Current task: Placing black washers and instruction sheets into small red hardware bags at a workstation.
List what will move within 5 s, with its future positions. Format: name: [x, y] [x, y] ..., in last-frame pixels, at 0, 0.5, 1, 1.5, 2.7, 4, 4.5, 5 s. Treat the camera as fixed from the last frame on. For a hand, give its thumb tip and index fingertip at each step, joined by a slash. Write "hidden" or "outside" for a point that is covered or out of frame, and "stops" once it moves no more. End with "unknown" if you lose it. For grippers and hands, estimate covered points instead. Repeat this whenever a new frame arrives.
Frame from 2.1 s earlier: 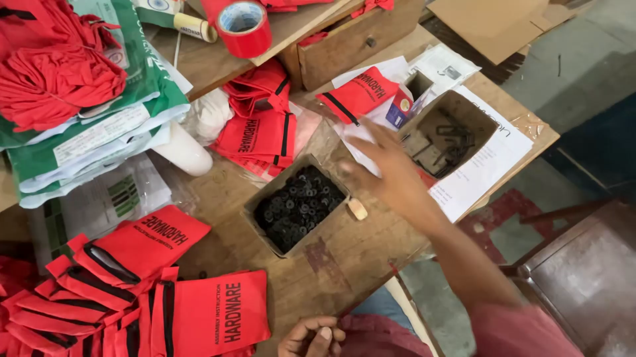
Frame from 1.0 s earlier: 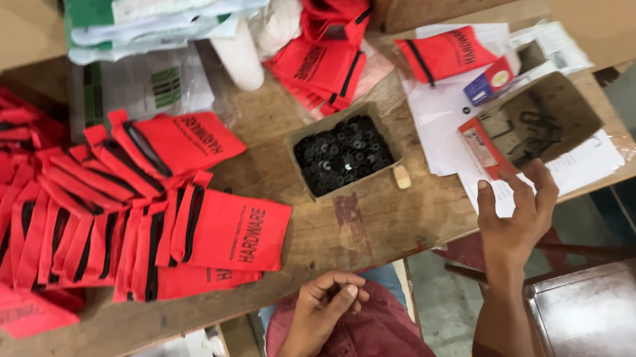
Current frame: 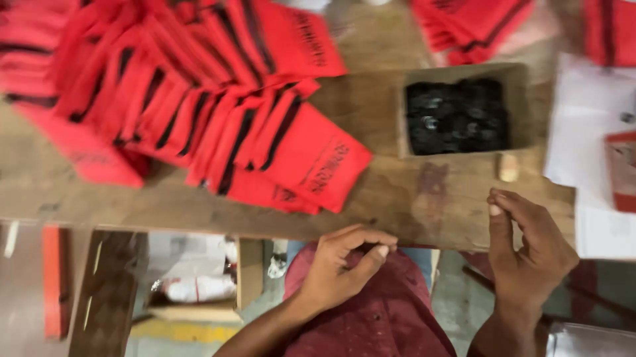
left hand: [383, 249]/[391, 241] [345, 237]/[349, 226] [344, 238]/[350, 227] [363, 234]/[369, 223] [397, 178]/[426, 166] [371, 172]/[411, 164] [365, 172]/[406, 163] [364, 174]/[406, 166]
right hand: [492, 204]/[497, 199] [393, 203]/[393, 189] [333, 163]/[307, 142] [449, 138]/[441, 106] [462, 151]/[460, 134] [483, 141]/[477, 120] [461, 111]/[463, 103] [491, 105]/[489, 100]

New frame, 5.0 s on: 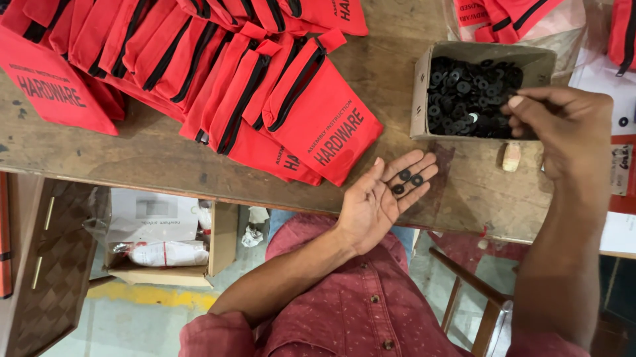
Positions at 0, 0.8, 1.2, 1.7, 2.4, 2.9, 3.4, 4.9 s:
red zippered hardware bag: [323, 114] [323, 114] [323, 114] [323, 114] [323, 114] [323, 114] [323, 114] [330, 132]
handful of black washers: [406, 181] [412, 177] [411, 180] [413, 180] [414, 178] [412, 179] [414, 178] [418, 197]
left hand: [378, 157]/[421, 154] [378, 157]/[423, 152] [375, 158]/[423, 153] [377, 158]/[425, 153] [374, 159]/[421, 152] [374, 160]/[419, 154] [373, 161]/[419, 154] [301, 114]/[295, 95]
right hand: [518, 101]/[516, 96] [487, 147]/[484, 137] [475, 101]/[479, 89] [464, 168]/[461, 155] [450, 188]/[441, 171] [435, 202]/[421, 178] [420, 215]/[406, 193] [447, 187]/[427, 177]

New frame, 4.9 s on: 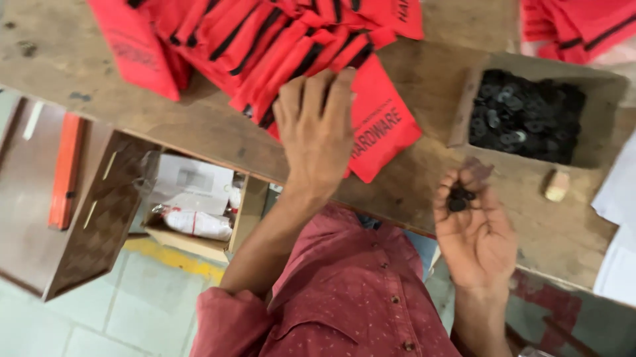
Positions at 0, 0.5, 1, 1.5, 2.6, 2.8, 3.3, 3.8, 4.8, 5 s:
red zippered hardware bag: [376, 117] [449, 130] [473, 191] [470, 190] [476, 195] [475, 196] [476, 196] [476, 196] [501, 198] [492, 200]
handful of black washers: [459, 196] [507, 219] [596, 246] [554, 228] [520, 226] [517, 226] [514, 228] [521, 229] hidden hidden
left hand: [350, 93]/[348, 73] [415, 157]/[457, 148] [491, 217]/[522, 219] [483, 209]/[517, 210] [483, 217]/[525, 220] [481, 219]/[523, 220] [476, 219]/[521, 221] [478, 221]/[518, 223] [489, 218]/[540, 217] [488, 203]/[526, 211]
right hand: [493, 190]/[472, 176] [583, 218]/[510, 191] outside/[591, 214] [622, 206]/[531, 199] [540, 226]/[512, 208] [558, 211]/[514, 206] [547, 222]/[515, 208] [573, 212]/[513, 206] [592, 198]/[512, 213] outside

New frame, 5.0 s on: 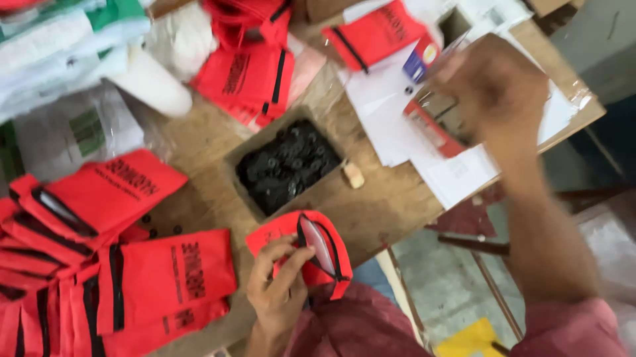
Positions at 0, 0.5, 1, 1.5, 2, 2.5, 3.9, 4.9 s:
red zippered hardware bag: [298, 250] [290, 234] [279, 244] [259, 263] stops
instruction sheet in clear plastic sleeve: [489, 16] [472, 20] outside [328, 202] [328, 286] [286, 284] [305, 284] [301, 278]
left hand: [295, 257]/[308, 247] [303, 243]/[308, 234] unknown
right hand: [449, 82]/[442, 71] [475, 37]/outside outside [380, 180]/[374, 165] [428, 235]/[398, 223] [316, 243]/[299, 232] [345, 275]/[322, 219] [335, 262]/[323, 236]

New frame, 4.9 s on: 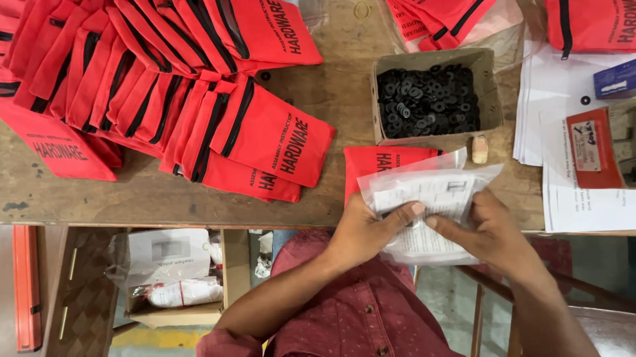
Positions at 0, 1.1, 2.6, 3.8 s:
red zippered hardware bag: [390, 167] [390, 167] [383, 185] [373, 181]
instruction sheet in clear plastic sleeve: [427, 213] [443, 247] [450, 199] [437, 205]
left hand: [416, 209]/[419, 196] [413, 271]/[415, 270] [394, 196]/[418, 188] [414, 205]/[430, 194]
right hand: [436, 221]/[437, 193] [444, 269]/[446, 211] [455, 201]/[451, 194] [426, 194]/[426, 181]

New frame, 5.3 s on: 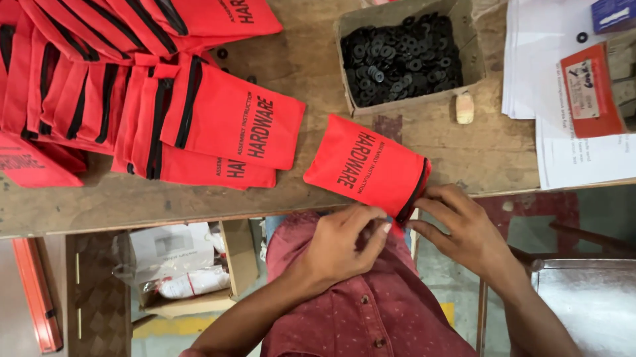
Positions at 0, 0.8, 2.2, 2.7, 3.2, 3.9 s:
red zippered hardware bag: [370, 169] [366, 164] outside outside stops
left hand: [385, 228]/[383, 211] [381, 221]/[385, 224] [367, 233]/[379, 212] [362, 225]/[371, 204] [359, 217]/[364, 194] [352, 208]/[356, 189]
right hand: [413, 226]/[414, 203] [434, 189]/[435, 190] outside [594, 48]/[615, 13] [460, 165]/[465, 150] [458, 156]/[461, 140]

